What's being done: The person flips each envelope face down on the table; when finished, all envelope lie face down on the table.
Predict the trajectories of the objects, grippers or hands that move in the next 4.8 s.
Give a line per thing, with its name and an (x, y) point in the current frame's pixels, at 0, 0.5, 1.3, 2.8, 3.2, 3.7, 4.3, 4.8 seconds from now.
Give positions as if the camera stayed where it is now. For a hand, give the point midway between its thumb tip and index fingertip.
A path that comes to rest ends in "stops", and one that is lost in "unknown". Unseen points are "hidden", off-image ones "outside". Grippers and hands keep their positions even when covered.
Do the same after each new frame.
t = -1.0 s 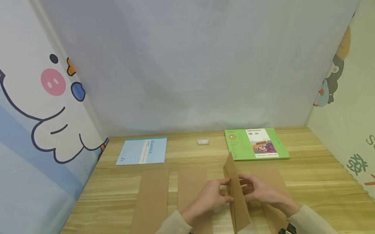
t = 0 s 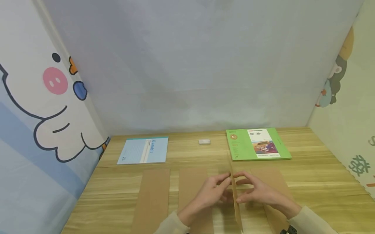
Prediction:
left hand: (226, 172) (227, 173) (218, 178) (217, 196) (217, 196) (232, 189) (245, 186) (256, 197)
right hand: (230, 183) (231, 183) (237, 187) (237, 189) (237, 188) (259, 179) (278, 185) (279, 189)

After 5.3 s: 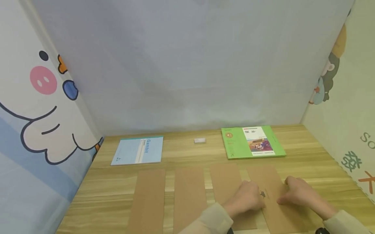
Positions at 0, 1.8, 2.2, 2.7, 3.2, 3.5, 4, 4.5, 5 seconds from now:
brown paper envelope: (272, 196) (278, 193) (278, 193) (280, 192) (280, 191) (282, 192) (281, 191) (277, 191) (274, 191)
left hand: (253, 199) (258, 198) (262, 191) (268, 188) (271, 183) (271, 179) (272, 176) (265, 177) (259, 181)
right hand: (274, 188) (280, 179) (279, 179) unknown

